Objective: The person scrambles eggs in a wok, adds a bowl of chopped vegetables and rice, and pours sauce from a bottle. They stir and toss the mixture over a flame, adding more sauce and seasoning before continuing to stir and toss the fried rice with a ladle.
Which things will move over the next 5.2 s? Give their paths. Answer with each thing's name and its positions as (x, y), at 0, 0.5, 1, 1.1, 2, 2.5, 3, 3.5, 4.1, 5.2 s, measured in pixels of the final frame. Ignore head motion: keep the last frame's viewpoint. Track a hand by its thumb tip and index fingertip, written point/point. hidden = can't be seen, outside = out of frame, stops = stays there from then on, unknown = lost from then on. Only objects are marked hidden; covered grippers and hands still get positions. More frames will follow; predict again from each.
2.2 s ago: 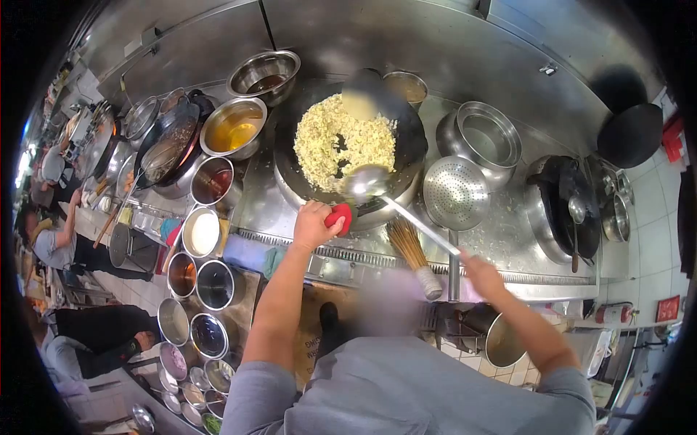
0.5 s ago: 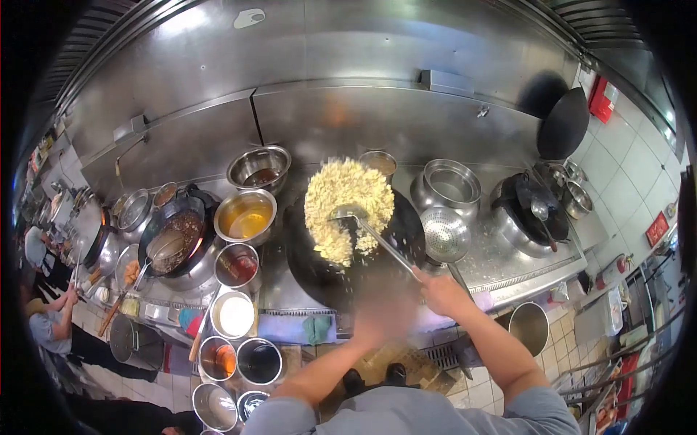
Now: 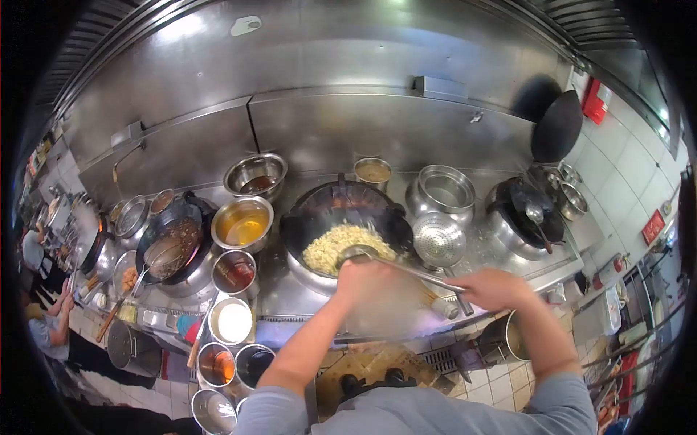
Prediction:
black wok with fried rice: (346, 245) (345, 224) (346, 224) (346, 225) (354, 242) (350, 241) (345, 237) (345, 220) stops
long steel ladle with wooden handle: (399, 266) (417, 275) (378, 261) (398, 256) (409, 275) (424, 288) (382, 247) (374, 202) (360, 191) (363, 218)
red pot-holder cloth: hidden hidden (361, 273) (362, 276) (385, 270) hidden hidden hidden hidden hidden
left hand: (395, 280)/(379, 283) (373, 279)/(361, 279) (363, 280)/(354, 280) (363, 280)/(354, 280) (397, 287)/(381, 290) (394, 295)/(382, 303) (395, 300)/(383, 303) (387, 273)/(375, 271) (383, 277)/(369, 276) (376, 278)/(366, 275)
right hand: (465, 300)/(444, 282) (478, 308)/(467, 289) (420, 295)/(417, 278) (440, 286)/(435, 269) (478, 305)/(459, 287) (487, 312)/(466, 296) (425, 293)/(417, 275) (388, 140)/(393, 151) (368, 140)/(370, 151) (367, 192)/(377, 205)

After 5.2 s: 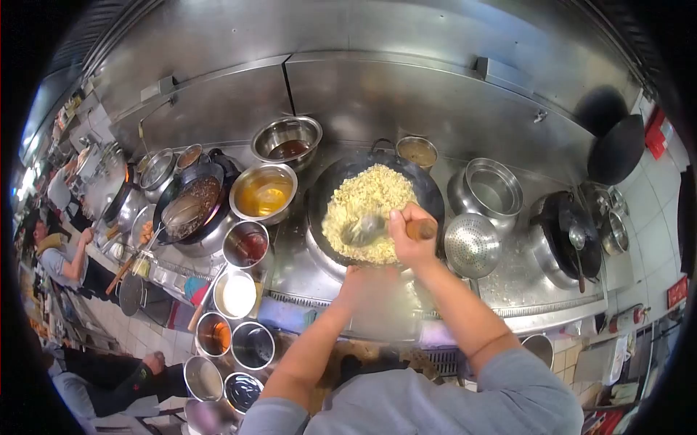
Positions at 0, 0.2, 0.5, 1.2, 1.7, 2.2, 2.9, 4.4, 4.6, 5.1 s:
black wok with fried rice: (376, 210) (375, 210) (373, 211) (375, 211) (374, 259) (369, 271) (372, 254) (368, 246) (375, 238) (374, 257)
long steel ladle with wooden handle: (386, 226) (428, 180) (389, 184) (416, 218) (436, 251) (442, 260) (412, 259) (448, 277) (406, 258) (423, 272)
red pot-holder cloth: hidden hidden hidden (381, 275) (410, 313) hidden hidden hidden hidden hidden
left hand: (391, 286)/(383, 279) (392, 287)/(381, 281) (391, 285)/(375, 280) (381, 281)/(368, 278) (410, 310)/(392, 310) (423, 335)/(410, 321) (412, 335)/(399, 329) (425, 318)/(409, 318) (411, 323)/(398, 321) (409, 342)/(398, 340)
right hand: (397, 195)/(407, 213) (453, 128)/(450, 146) (391, 128)/(397, 146) (438, 193)/(443, 212) (472, 167)/(480, 176) (465, 175)/(471, 193) (443, 220)/(452, 233) (478, 218)/(489, 231) (457, 228)/(465, 237) (467, 238)/(475, 250)

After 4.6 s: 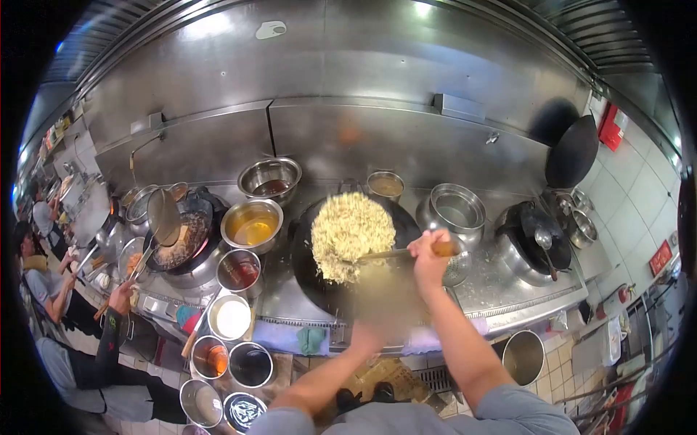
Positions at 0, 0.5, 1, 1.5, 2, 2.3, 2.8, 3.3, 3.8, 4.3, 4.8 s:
black wok with fried rice: (357, 252) (359, 266) (359, 259) (355, 239) (358, 238) (361, 235) (358, 235) (358, 233) (357, 258) (355, 250) (355, 242)
long steel ladle with wooden handle: (387, 256) (402, 262) (388, 273) (384, 265) (377, 225) (399, 228) (375, 236) (377, 245) (432, 306) (387, 271) (392, 276)
red pot-holder cloth: hidden hidden (386, 318) (371, 289) (371, 290) (371, 289) (366, 292) (370, 285) hidden hidden hidden
left hand: (398, 322)/(386, 323) (400, 336)/(389, 338) (392, 318)/(382, 318) (371, 291)/(362, 286) (373, 290)/(363, 284) (373, 290)/(364, 285) (367, 293)/(356, 293) (368, 291)/(359, 294) (396, 308)/(381, 311) (392, 324)/(379, 327) (388, 311)/(376, 312)
right hand: (424, 225)/(432, 232) (433, 230)/(441, 239) (424, 298)/(421, 286) (397, 293)/(396, 291) (417, 254)/(410, 239) (437, 261)/(431, 245) (407, 272)/(403, 258) (400, 285)/(400, 272) (502, 353)/(484, 325) (430, 323)/(424, 301) (439, 317)/(426, 302)

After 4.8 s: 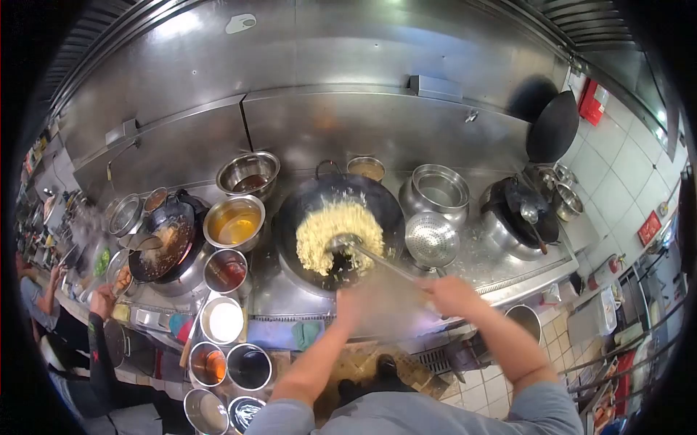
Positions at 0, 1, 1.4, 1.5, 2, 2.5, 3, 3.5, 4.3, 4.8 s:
black wok with fried rice: (340, 229) (338, 220) (340, 223) (340, 223) (343, 234) (341, 259) (336, 230) (344, 221) stops
long steel ladle with wooden handle: (381, 261) (396, 248) (371, 262) (385, 263) (378, 253) (415, 284) (375, 255) (375, 179) (365, 194) (391, 195)
red pot-holder cloth: hidden hidden hidden (365, 274) (376, 296) (388, 294) (371, 274) (366, 276) stops
left hand: (381, 297)/(368, 299) (362, 275)/(352, 277) (368, 277)/(359, 278) (370, 276)/(360, 280) (383, 304)/(371, 308) (393, 296)/(377, 303) (380, 284)/(368, 282) (369, 275)/(357, 275) (368, 278)/(357, 275) (365, 278)/(352, 280)
right hand: (434, 299)/(419, 284) (434, 278)/(427, 265) (419, 295)/(414, 278) (440, 305)/(434, 283) (434, 290)/(419, 275) (494, 302)/(473, 290) (418, 272)/(407, 264) (384, 105)/(390, 121) (364, 133)/(370, 144) (382, 133)/(389, 146)

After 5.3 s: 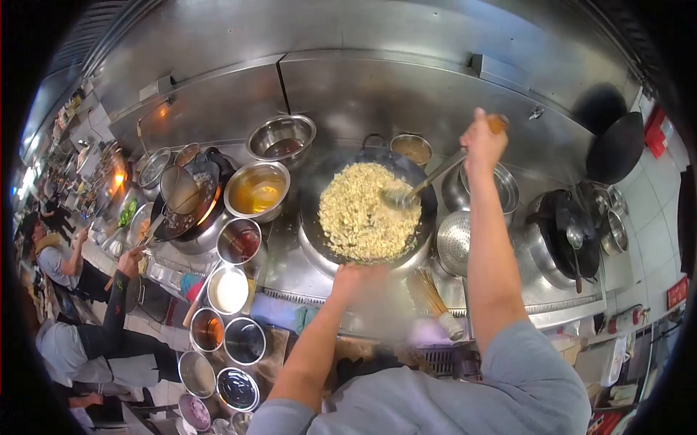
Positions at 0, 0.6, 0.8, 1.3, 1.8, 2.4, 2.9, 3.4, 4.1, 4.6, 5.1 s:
black wok with fried rice: (369, 207) (365, 210) (364, 213) (368, 211) (367, 210) (368, 209) (370, 211) (374, 209) (365, 211) (365, 209) (364, 238)
long steel ladle with wooden handle: (436, 175) (413, 184) (387, 195) (395, 232) (385, 225) (386, 252) (404, 240) (407, 272) (412, 241) (394, 269) (388, 260)
left hand: (382, 279)/(369, 279) (382, 279)/(368, 278) (380, 278)/(367, 276) (381, 278)/(369, 276) (380, 278)/(367, 276) (380, 279)/(370, 275) (378, 275)/(367, 276) (379, 277)/(369, 274) (373, 278)/(365, 275) (382, 280)/(371, 280) (394, 320)/(380, 318)
right hand: (465, 118)/(466, 134) (406, 98)/(417, 114) (400, 144)/(410, 161) (415, 210)/(425, 225) (400, 204)/(408, 221) (408, 292)/(395, 288) (437, 278)/(433, 258) (453, 308)/(445, 287) (427, 284)/(425, 266) (426, 340)/(425, 311) (415, 315)/(409, 285)

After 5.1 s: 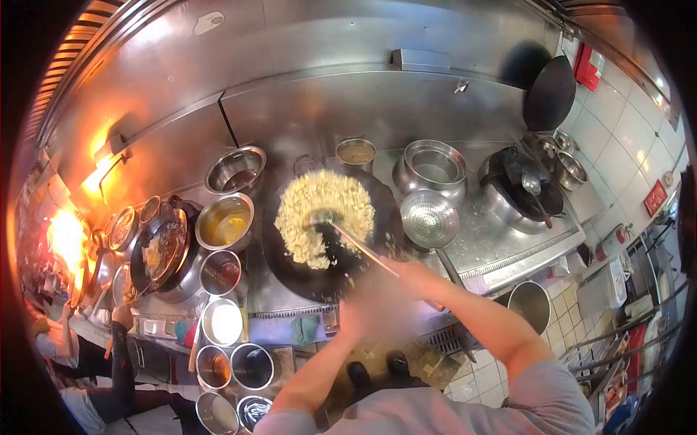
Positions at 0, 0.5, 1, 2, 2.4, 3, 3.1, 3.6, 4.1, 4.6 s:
black wok with fried rice: (332, 234) (330, 246) (328, 214) (328, 214) (328, 236) (324, 222) (328, 232) (325, 229) (326, 214) (319, 218)
long steel ladle with wooden handle: (358, 243) (405, 287) (403, 277) (337, 243) (410, 289) (370, 264) (403, 289) (361, 219) (352, 187) (361, 199)
red pot-holder cloth: hidden hidden hidden (344, 270) hidden hidden hidden (370, 278) (355, 266) (339, 273)
left hand: (382, 299)/(369, 302) (376, 286)/(362, 291) (355, 269)/(345, 269) (349, 273)/(340, 276) (379, 285)/(362, 290) (371, 278)/(361, 283) (378, 290)/(365, 291) (376, 288)/(363, 287) (359, 266)/(349, 264) (326, 330)/(324, 329)
right hand: (398, 284)/(383, 259) (460, 311)/(429, 289) (443, 308)/(435, 286) (374, 277)/(373, 260) (481, 323)/(457, 294) (424, 304)/(405, 279) (458, 315)/(433, 292) (416, 266)/(402, 241) (403, 239)/(396, 223) (413, 226)/(402, 207)

